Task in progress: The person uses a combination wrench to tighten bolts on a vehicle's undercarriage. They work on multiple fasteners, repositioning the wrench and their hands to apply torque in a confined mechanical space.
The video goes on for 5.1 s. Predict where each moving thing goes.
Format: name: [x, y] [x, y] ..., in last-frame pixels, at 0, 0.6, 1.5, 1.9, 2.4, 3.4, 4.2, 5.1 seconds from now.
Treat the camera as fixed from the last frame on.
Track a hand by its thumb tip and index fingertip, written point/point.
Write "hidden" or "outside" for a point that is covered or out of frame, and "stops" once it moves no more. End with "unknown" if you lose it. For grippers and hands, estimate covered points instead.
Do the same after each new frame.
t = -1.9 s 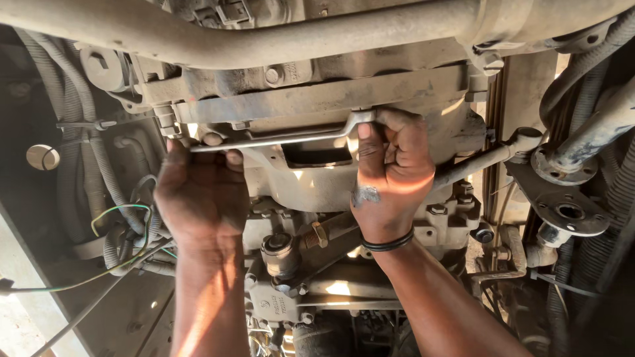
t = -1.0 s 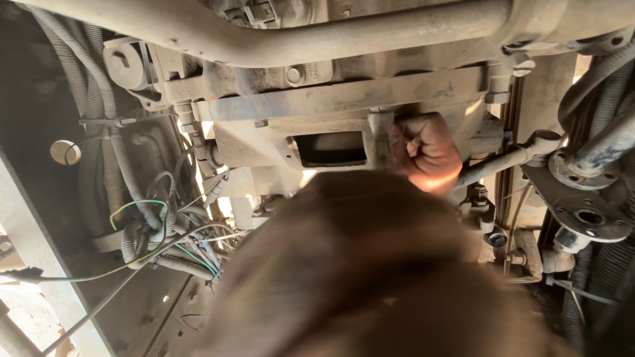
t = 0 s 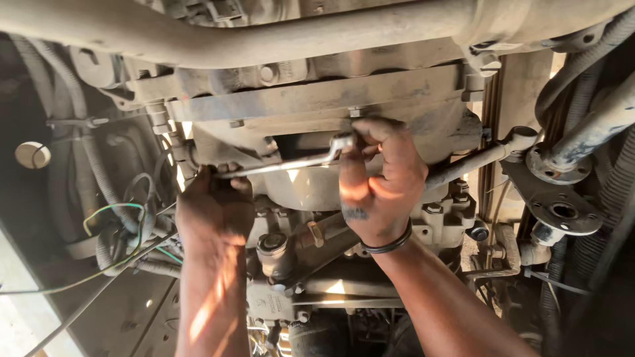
silver offset ring wrench: [280, 166] [323, 182] [154, 186] [279, 122] [295, 126] [333, 172] [502, 141] [490, 194]
left hand: [203, 170]/[212, 158] [215, 284]/[251, 267] [159, 168]/[200, 185] [291, 94]/[271, 89] [287, 94]/[274, 75] [328, 137]/[318, 140] [367, 127]/[345, 55] [348, 113]/[339, 49]
right hand: [362, 132]/[365, 123] [372, 119]/[373, 140] [362, 126]/[377, 132] [352, 119]/[369, 128] [349, 114]/[361, 127] [324, 175]/[325, 151] [560, 130]/[513, 161] [467, 183]/[463, 161]

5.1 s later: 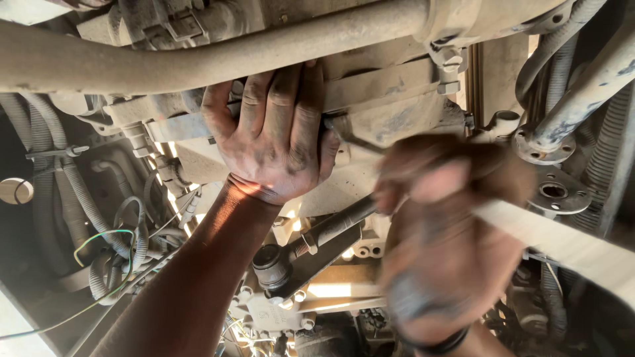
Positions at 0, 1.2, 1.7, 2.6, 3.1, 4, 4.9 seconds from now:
silver offset ring wrench: [471, 203] [451, 227] [450, 114] [480, 136] [482, 153] [487, 192] [467, 100]
left hand: [328, 120]/[313, 55] [324, 126]/[308, 52] [325, 120]/[303, 52] [330, 125]/[310, 49] [322, 116]/[304, 42] [320, 116]/[306, 44] [330, 121]/[304, 54]
right hand: [447, 193]/[442, 169] [392, 209]/[377, 197] [507, 76]/[481, 105] [533, 155]/[454, 160] [295, 232]/[303, 205] [415, 155]/[394, 165] [592, 72]/[508, 97]

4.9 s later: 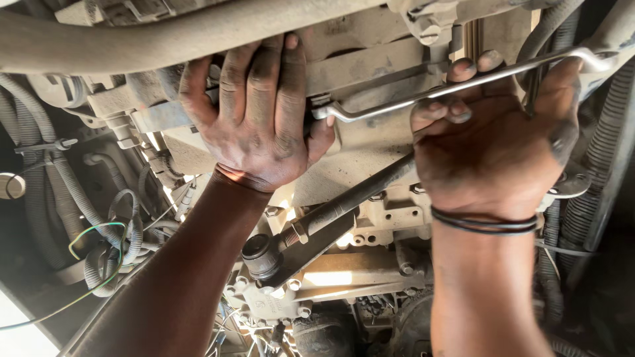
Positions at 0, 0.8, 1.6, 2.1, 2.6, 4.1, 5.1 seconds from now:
silver offset ring wrench: [456, 87] [473, 101] [478, 117] [471, 108] [219, 237] [450, 105] [439, 99]
left hand: [317, 112]/[287, 44] [324, 114]/[293, 37] [323, 118]/[292, 43] [313, 116]/[290, 43] [304, 107]/[285, 44] [320, 121]/[287, 43] [318, 116]/[292, 43]
right hand: [583, 54]/[497, 82] [514, 74]/[488, 98] [520, 91]/[481, 128] [507, 91]/[464, 116] [187, 245]/[233, 227] [494, 63]/[481, 93] [449, 79]/[426, 87]

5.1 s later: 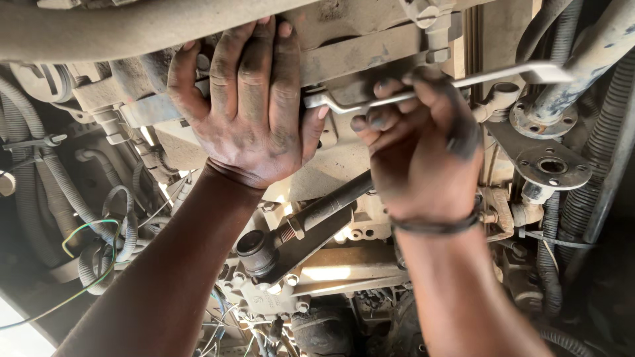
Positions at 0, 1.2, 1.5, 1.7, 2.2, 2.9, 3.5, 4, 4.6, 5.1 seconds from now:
silver offset ring wrench: [432, 89] [278, 209] [237, 241] [457, 137] [448, 206] [433, 99] [468, 122] [475, 104] [422, 92] [241, 213]
left hand: [309, 110]/[280, 35] [303, 73]/[280, 24] [289, 77]/[276, 28] [308, 106]/[278, 24] [297, 107]/[274, 32] [325, 118]/[277, 27] [301, 105]/[276, 28] [318, 115]/[279, 24] [313, 103]/[283, 24] [320, 119]/[281, 26]
right hand: [442, 68]/[417, 77] [290, 184]/[287, 180] [198, 249]/[260, 222] [391, 104]/[376, 95] [317, 148]/[296, 151] [515, 75]/[439, 99] [346, 105]/[337, 129] [430, 113]/[408, 130] [454, 46]/[433, 77] [231, 194]/[245, 211]

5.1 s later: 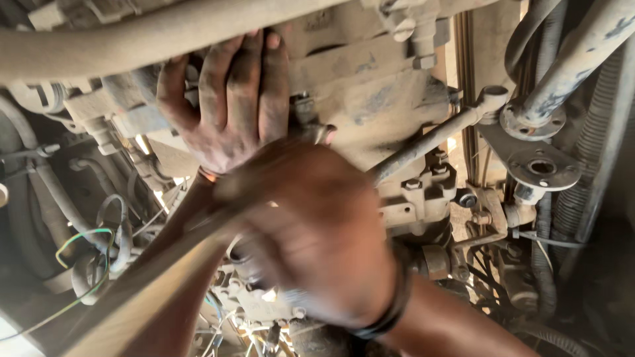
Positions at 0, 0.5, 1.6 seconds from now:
silver offset ring wrench: [228, 218] [415, 99] [442, 88]
left hand: [309, 124]/[269, 34] [308, 112]/[273, 30] [304, 111]/[270, 27]
right hand: [218, 200]/[233, 216] [444, 67]/[421, 85] [455, 63]/[429, 85]

